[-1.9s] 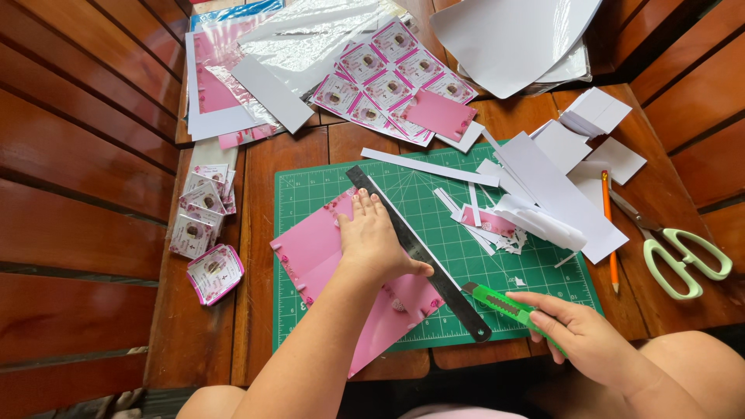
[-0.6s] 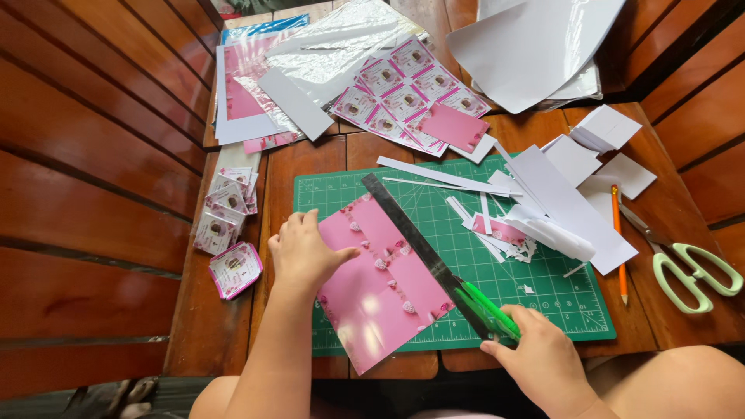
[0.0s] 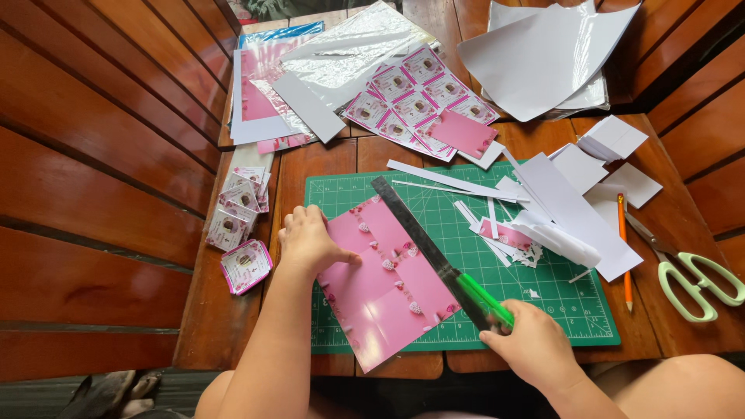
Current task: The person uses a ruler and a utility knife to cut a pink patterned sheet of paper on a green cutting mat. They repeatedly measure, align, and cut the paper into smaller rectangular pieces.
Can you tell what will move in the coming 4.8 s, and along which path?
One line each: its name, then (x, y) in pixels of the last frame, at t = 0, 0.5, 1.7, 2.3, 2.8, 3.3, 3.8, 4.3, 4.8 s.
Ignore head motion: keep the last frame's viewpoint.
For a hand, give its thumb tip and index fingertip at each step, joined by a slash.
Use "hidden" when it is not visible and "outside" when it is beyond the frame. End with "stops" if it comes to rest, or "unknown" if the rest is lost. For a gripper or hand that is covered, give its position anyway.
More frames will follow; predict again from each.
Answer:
metal ruler: (435, 258) (431, 258) (397, 267) stops
green utility knife: (487, 301) (479, 305) (454, 297) (459, 302) stops
pink patterned paper sheet: (378, 279) (390, 285) (388, 262) stops
left hand: (363, 260)/(324, 223) (354, 258)/(325, 225) (379, 233)/(350, 201) (395, 263)/(352, 207) (395, 261)/(355, 209) (395, 260)/(355, 210) (402, 270)/(355, 210) stops
right hand: (484, 335)/(499, 333) (483, 334)/(490, 315) (449, 325)/(446, 313) (453, 330)/(446, 308) (456, 328)/(446, 310) (456, 329)/(445, 313) (457, 334)/(451, 320) (456, 336)/(449, 324) (457, 333)/(452, 329)

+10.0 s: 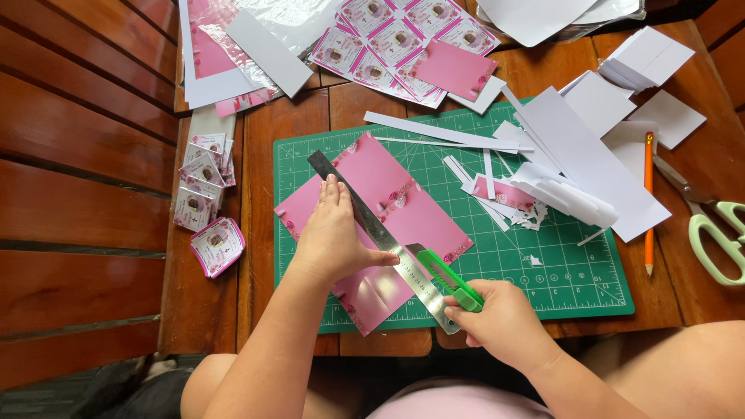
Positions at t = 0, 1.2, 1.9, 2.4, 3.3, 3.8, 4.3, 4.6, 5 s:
green utility knife: (448, 279) (450, 279) (472, 268) (354, 175) (339, 169) (333, 174) (336, 177) (345, 190) (359, 213)
right hand: (449, 310)/(445, 309) (447, 309)/(444, 308) (461, 303)/(457, 283) (365, 198)/(354, 168) (351, 186)/(342, 166) (342, 187)/(333, 170) (343, 190)/(334, 175) (357, 199)/(344, 184) (374, 219)/(360, 201)

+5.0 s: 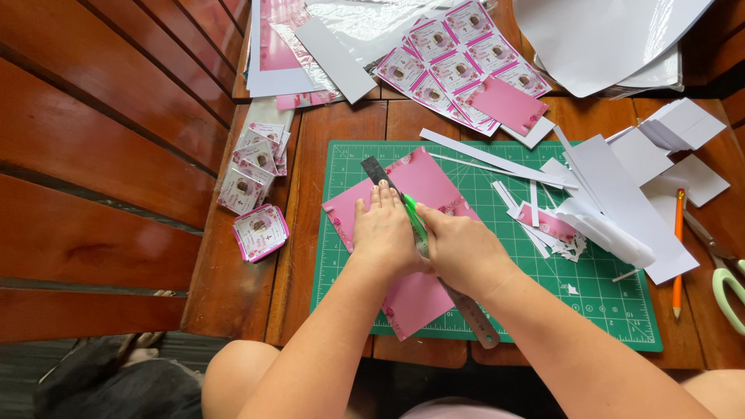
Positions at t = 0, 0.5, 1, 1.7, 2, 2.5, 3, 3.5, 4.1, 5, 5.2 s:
metal ruler: (424, 244) (424, 245) (428, 246) (428, 248) (429, 251) (428, 252) (428, 252) (427, 249) (433, 245) (428, 266) (430, 268)
green utility knife: (416, 219) (441, 254) (464, 290) (489, 319) (541, 320) (483, 220) (519, 198) (458, 280) (472, 286) (473, 298) (476, 298)
pink patterned paper sheet: (410, 241) (415, 241) (416, 241) (417, 241) (419, 246) (407, 247) (392, 263) (392, 260) (395, 268) (381, 245) (383, 244)
long pink patterned paper strip: hidden hidden hidden hidden hidden (442, 218) (492, 206) (529, 199) stops
left hand: (436, 273)/(392, 192) (442, 277)/(392, 193) (448, 281)/(391, 186) (450, 283)/(390, 188) (448, 285)/(389, 189) (393, 236)/(354, 180) (381, 239)/(344, 188) (382, 227)/(341, 180) (349, 203)/(339, 206) (356, 284)/(307, 240) (406, 270)/(379, 215)
right hand: (433, 227)/(416, 208) (461, 267)/(439, 246) (488, 312)/(467, 281) (522, 360)/(501, 320) (566, 355)/(536, 317) (472, 254)/(499, 224) (517, 226)/(523, 222) (450, 320)/(474, 280) (489, 325)/(496, 312) (476, 328)/(462, 311) (476, 329)/(469, 297)

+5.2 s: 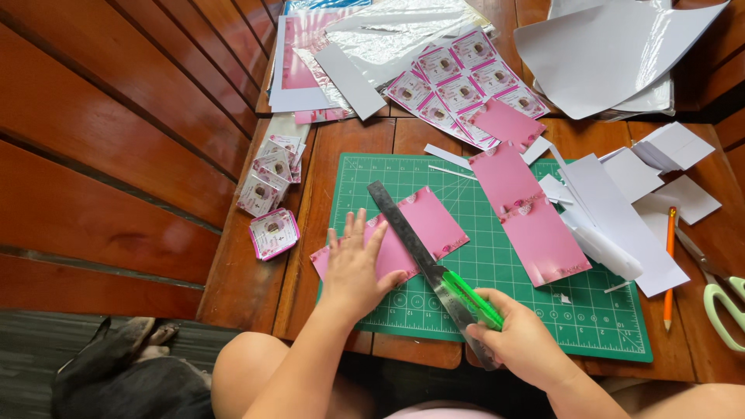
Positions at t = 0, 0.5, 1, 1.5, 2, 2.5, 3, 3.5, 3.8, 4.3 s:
left hand: (408, 272)/(384, 220) (419, 255)/(389, 213) (423, 271)/(396, 213) (426, 266)/(396, 213) stops
right hand: (472, 330)/(467, 300) (475, 323)/(462, 301) (478, 324)/(461, 298) (478, 325)/(462, 304) (478, 325)/(460, 302) (478, 327)/(461, 302) (481, 330)/(473, 319) stops

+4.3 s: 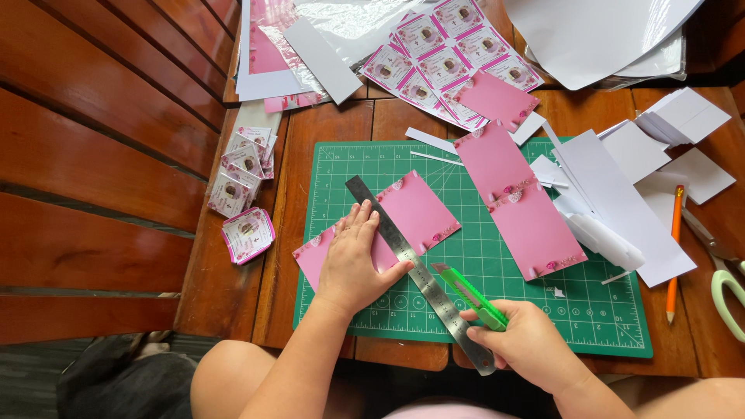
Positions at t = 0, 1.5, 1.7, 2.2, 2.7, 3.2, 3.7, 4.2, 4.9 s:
green utility knife: (474, 297) (390, 214) (387, 212) (383, 215) (384, 224) (403, 253) (428, 286) (493, 214) (443, 203)
pink patterned paper sheet: (377, 237) (376, 238) (375, 238) (374, 238) (374, 238) (374, 240) (374, 239) (343, 260) (344, 257)
right hand: (469, 333)/(460, 321) (403, 239)/(388, 205) (401, 236)/(388, 204) (396, 232)/(381, 204) (399, 230)/(383, 210) (419, 263)/(402, 241) (446, 301)/(431, 274) (481, 247)/(480, 225) (433, 243)/(448, 227)

